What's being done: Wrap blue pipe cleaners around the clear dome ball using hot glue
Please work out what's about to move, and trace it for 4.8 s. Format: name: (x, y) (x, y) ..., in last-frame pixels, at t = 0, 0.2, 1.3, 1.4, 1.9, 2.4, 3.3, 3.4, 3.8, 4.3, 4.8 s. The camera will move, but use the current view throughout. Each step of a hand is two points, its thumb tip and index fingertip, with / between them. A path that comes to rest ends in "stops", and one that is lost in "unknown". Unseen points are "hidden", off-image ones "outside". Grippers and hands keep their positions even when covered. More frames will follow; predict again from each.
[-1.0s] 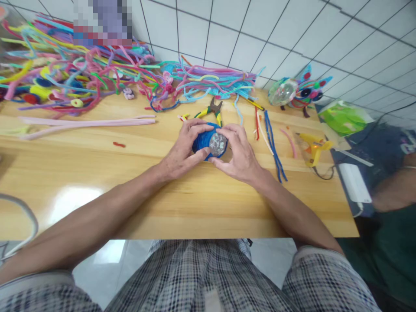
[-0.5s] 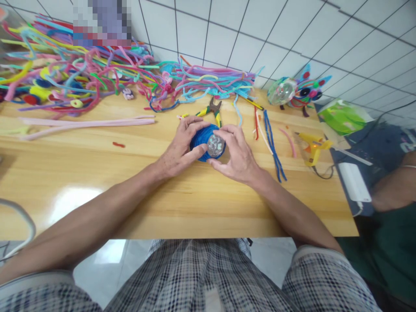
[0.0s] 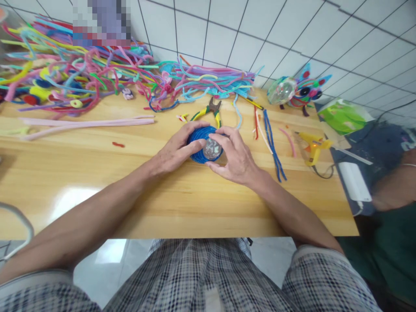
left hand: (205, 142)/(209, 125) (203, 141)/(205, 126) (204, 140)/(201, 126) (205, 140)/(202, 125) (206, 142)/(204, 127) (202, 141)/(201, 126) (206, 144)/(204, 127) (204, 142)/(201, 128) (203, 140)/(199, 127) (204, 140)/(204, 124) (204, 141)/(206, 126)

